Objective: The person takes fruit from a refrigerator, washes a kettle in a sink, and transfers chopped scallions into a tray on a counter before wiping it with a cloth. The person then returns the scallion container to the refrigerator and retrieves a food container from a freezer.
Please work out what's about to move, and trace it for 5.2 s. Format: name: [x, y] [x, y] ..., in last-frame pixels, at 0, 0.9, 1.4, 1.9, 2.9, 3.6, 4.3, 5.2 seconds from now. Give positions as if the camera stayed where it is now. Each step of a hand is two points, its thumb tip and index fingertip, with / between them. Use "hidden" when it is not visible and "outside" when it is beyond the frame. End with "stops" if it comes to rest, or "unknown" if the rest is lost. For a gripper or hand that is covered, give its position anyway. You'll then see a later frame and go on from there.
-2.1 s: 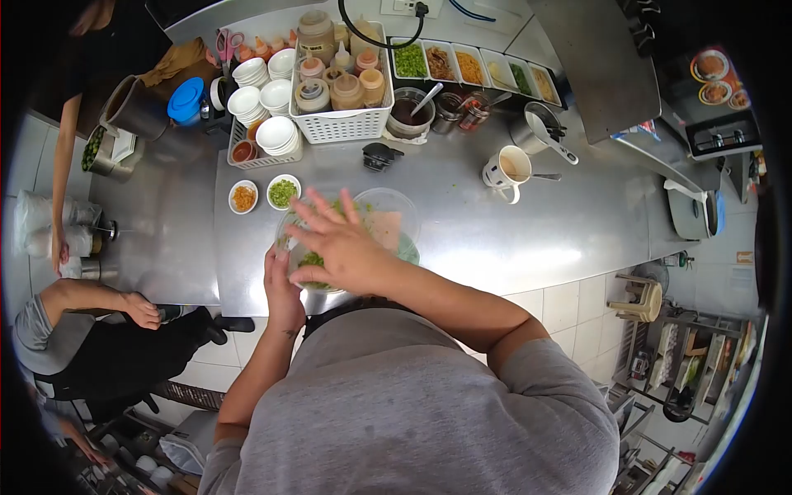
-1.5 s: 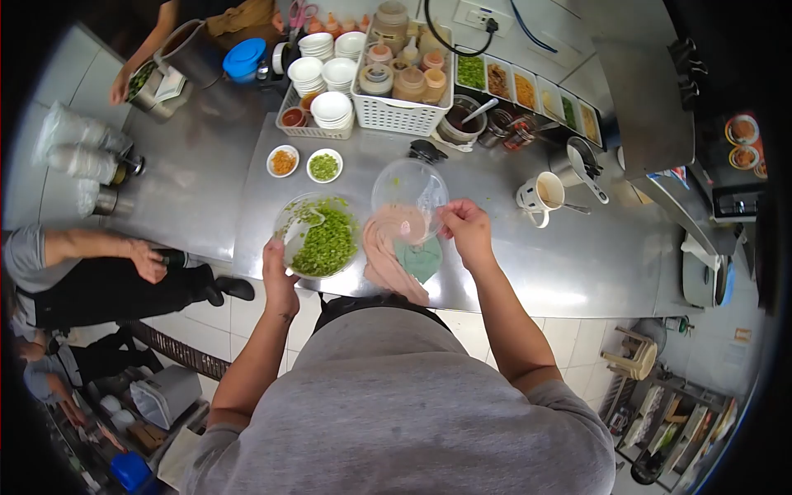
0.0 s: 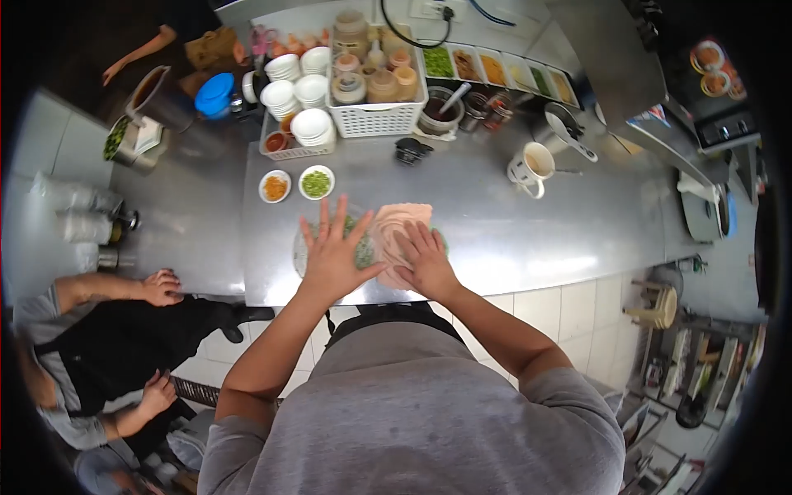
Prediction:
clear plastic container of chopped scallions: [332, 247] [326, 248] [319, 259] [292, 268] [244, 343] [322, 384] [192, 490] [122, 446]
clear round plastic lid: [332, 244] [325, 246] [319, 257] [286, 269] [239, 344] [320, 385] outside [121, 447]
pink and green cloths: [406, 241] [405, 246] [491, 227] [409, 271] [268, 246] [425, 274] hidden hidden
left hand: [383, 260]/[373, 210] [366, 268]/[356, 222] [292, 246]/[287, 231] [252, 268]/[265, 267] [229, 361]/[238, 341] [314, 406]/[320, 385] outside/[191, 487] [124, 455]/[125, 447]
right hand: [404, 258]/[403, 232] [482, 273]/[489, 273] [487, 220]/[501, 203] [405, 282]/[403, 263] [258, 276]/[255, 240] [410, 259]/[407, 230] outside [125, 379]/[125, 373]

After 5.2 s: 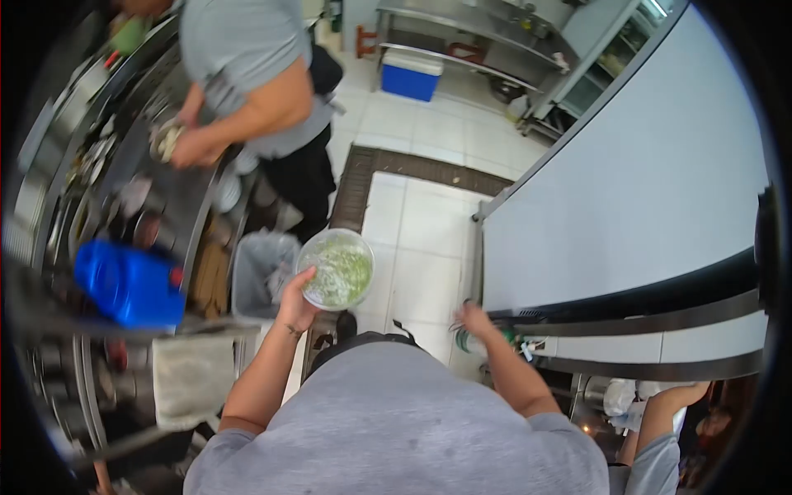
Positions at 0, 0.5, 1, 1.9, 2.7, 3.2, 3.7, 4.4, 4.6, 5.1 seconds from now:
clear plastic container of chopped scallions: [335, 269] [463, 90] [466, 46] [560, 61] [628, 105] [645, 125] [647, 119] [680, 56] hidden hidden
clear round plastic lid: [334, 267] [463, 90] [463, 43] [561, 60] [628, 105] [645, 125] [648, 120] [681, 55] hidden hidden
glass refrigerator door: hidden hidden [637, 89] [637, 89] [693, 126] [646, 67] [582, 19] [641, 26] stops
left hand: [312, 266]/[325, 260] [449, 74]/[453, 83] [456, 34]/[461, 43] [559, 53]/[559, 60] [628, 99]/[629, 107] [648, 122]/[647, 128] [654, 121]/[651, 126] [694, 72]/[700, 82] [681, 63]/[689, 71] [661, 101]/[665, 108]
right hand: [457, 311]/[461, 307] [499, 273]/[502, 276] [498, 150]/[500, 153] [642, 93]/[647, 96] [697, 136]/[698, 139] [659, 54]/[659, 51] outside [675, 61]/[673, 42] unknown

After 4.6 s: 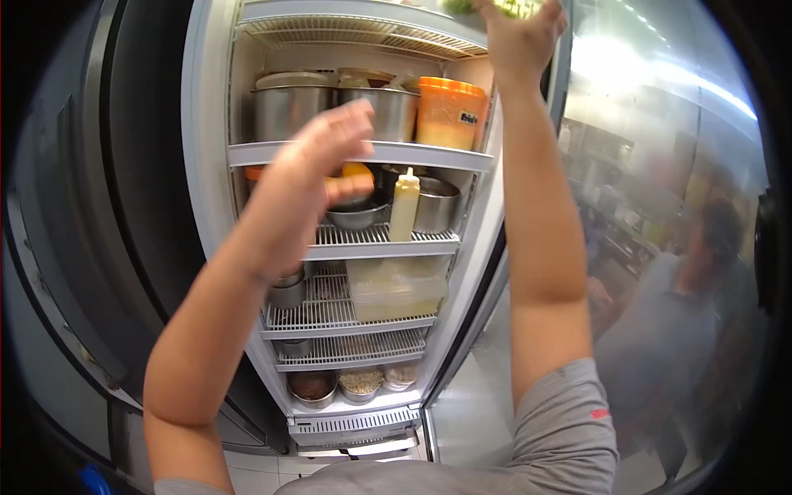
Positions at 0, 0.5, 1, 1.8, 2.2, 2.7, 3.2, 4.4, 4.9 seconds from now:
clear plastic container of chopped scallions: [495, 7] outside hidden hidden hidden hidden hidden hidden hidden
glass refrigerator door: [643, 247] [643, 247] [614, 424] [341, 337] [384, 268] [384, 268] hidden hidden hidden
left hand: [356, 118]/[366, 113] [240, 386]/[245, 356] outside/[251, 490] [270, 470]/[282, 470] [301, 446]/[302, 447] [490, 373]/[488, 379] [485, 335]/[480, 339] [446, 272]/[443, 277] [411, 229]/[408, 231]
right hand: outside [442, 12]/outside unknown

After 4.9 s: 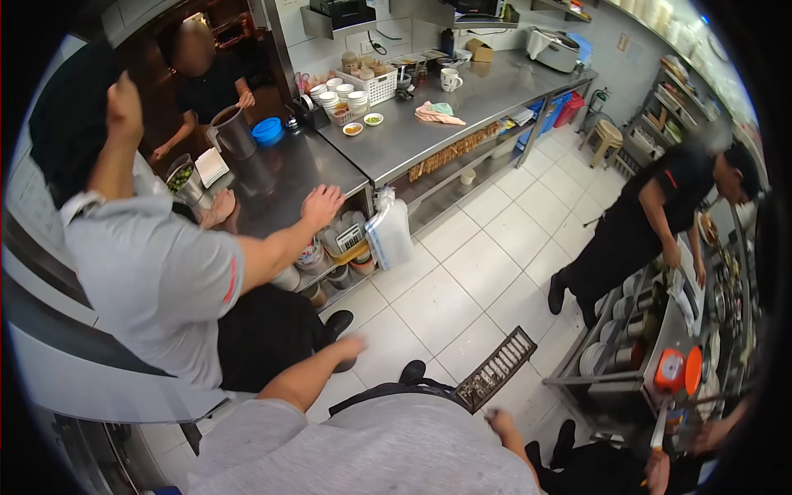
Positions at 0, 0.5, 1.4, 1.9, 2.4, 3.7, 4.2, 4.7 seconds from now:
left hand: [366, 344]/[363, 342] [394, 300]/[386, 300] [406, 204]/[404, 218] [446, 218]/[441, 227] [465, 243]/[460, 247] [476, 388]/[479, 388] [427, 470]/[434, 472] outside
right hand: [483, 412]/[489, 410] [582, 366]/[582, 368] [467, 91]/[464, 91] [488, 6]/outside [454, 18]/[438, 19] [393, 242]/[392, 236] [331, 447]/[330, 452] [338, 398]/[341, 396]

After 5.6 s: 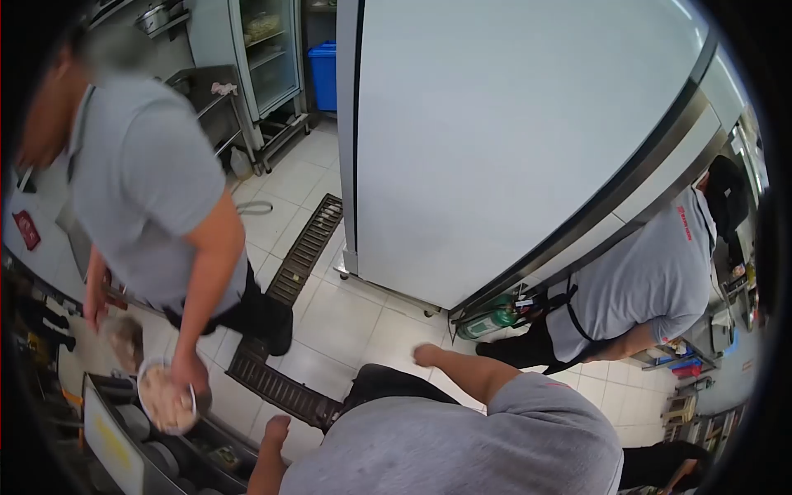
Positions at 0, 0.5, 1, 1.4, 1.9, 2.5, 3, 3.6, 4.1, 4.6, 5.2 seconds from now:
left hand: [291, 419]/[291, 418] [265, 381]/[266, 383] [225, 307]/[225, 311] [203, 97]/[206, 97] [262, 35]/[263, 34] outside outside outside outside [332, 1]/outside [336, 1]/[339, 1]
right hand: [417, 361]/[419, 360] [379, 294]/[384, 292] [266, 209]/[265, 209] [334, 182]/[339, 184] [340, 110]/[344, 113] [354, 123]/[356, 128] [384, 83]/[387, 86] [384, 96]/[383, 99] [386, 96]/[385, 97] [361, 94]/[362, 96] [325, 105]/[328, 109]

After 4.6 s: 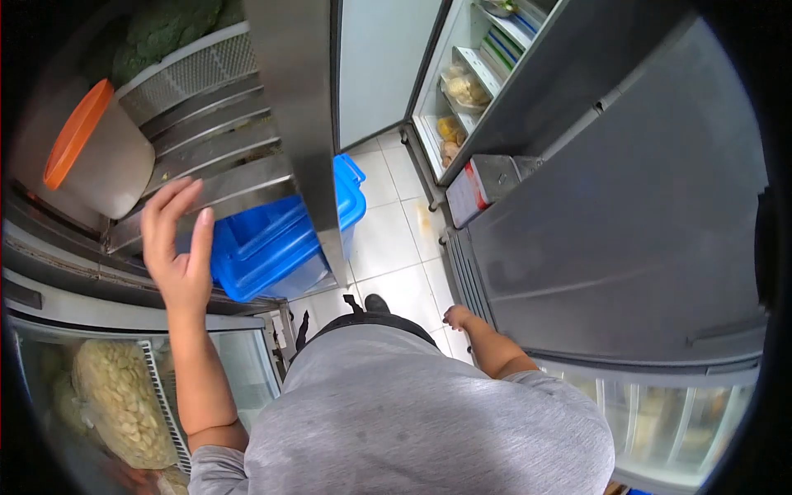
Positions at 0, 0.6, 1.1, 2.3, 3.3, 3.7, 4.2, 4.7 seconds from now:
left hand: [202, 204]/[195, 180] [206, 161]/[215, 141] [202, 152]/[216, 127] [206, 163]/[218, 135] [202, 168]/[217, 142] [196, 167]/[210, 143] [293, 254]/[299, 240] [455, 216]/[442, 198]
right hand: [448, 322]/[446, 320] [418, 388]/[422, 383] [411, 386]/[415, 387] [412, 386]/[417, 385] [416, 386]/[419, 380] [420, 383]/[422, 383] [426, 366]/[431, 365] [467, 289]/[469, 286]

